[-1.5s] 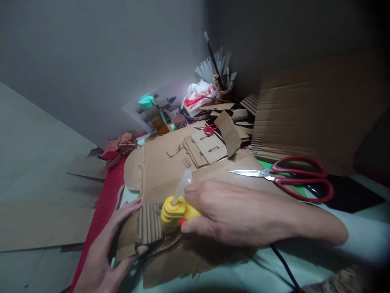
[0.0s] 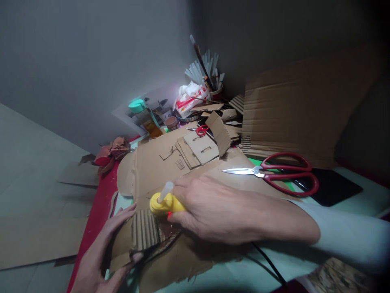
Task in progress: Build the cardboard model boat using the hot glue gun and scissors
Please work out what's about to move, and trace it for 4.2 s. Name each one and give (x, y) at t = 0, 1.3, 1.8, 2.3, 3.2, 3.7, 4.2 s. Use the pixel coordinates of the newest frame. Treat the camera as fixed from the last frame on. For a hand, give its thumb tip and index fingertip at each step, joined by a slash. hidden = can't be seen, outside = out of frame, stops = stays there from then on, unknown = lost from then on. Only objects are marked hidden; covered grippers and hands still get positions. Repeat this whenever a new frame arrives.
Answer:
yellow hot glue gun: (165, 203) (182, 165) (180, 166) (185, 158) (185, 162) (184, 172) (181, 181)
cardboard model boat: (141, 235) (155, 231) (156, 225) (153, 229) (153, 229) (143, 239) (143, 238)
left hand: (132, 247)/(127, 215) (145, 246)/(143, 213) (145, 241)/(144, 208) (138, 244)/(137, 212) (145, 247)/(136, 208) unknown
right hand: (171, 214)/(180, 212) (186, 172)/(209, 187) (183, 174)/(210, 186) (188, 165)/(209, 182) (185, 168)/(201, 185) (180, 192)/(180, 186) (172, 208)/(178, 202)

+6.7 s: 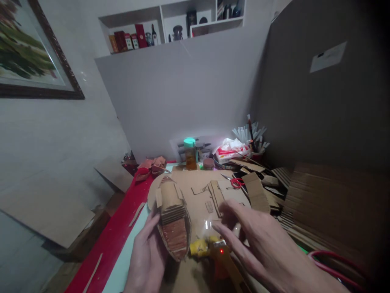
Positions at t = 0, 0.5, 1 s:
cardboard model boat: (173, 215) (171, 204) (172, 199)
left hand: (163, 215)/(162, 201) (164, 213)/(161, 197) (158, 211)/(169, 194)
right hand: (214, 226)/(218, 227) (172, 214)/(177, 184) (175, 209)/(179, 182)

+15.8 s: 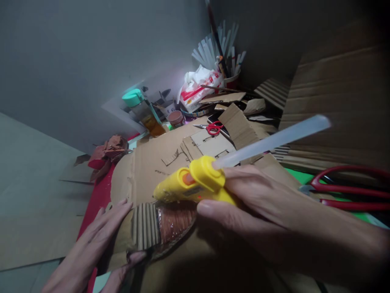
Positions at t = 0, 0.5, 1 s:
yellow hot glue gun: (195, 183) (180, 195) (163, 186)
right hand: (193, 197)/(227, 226) (190, 211)/(203, 223) (172, 198)/(192, 210)

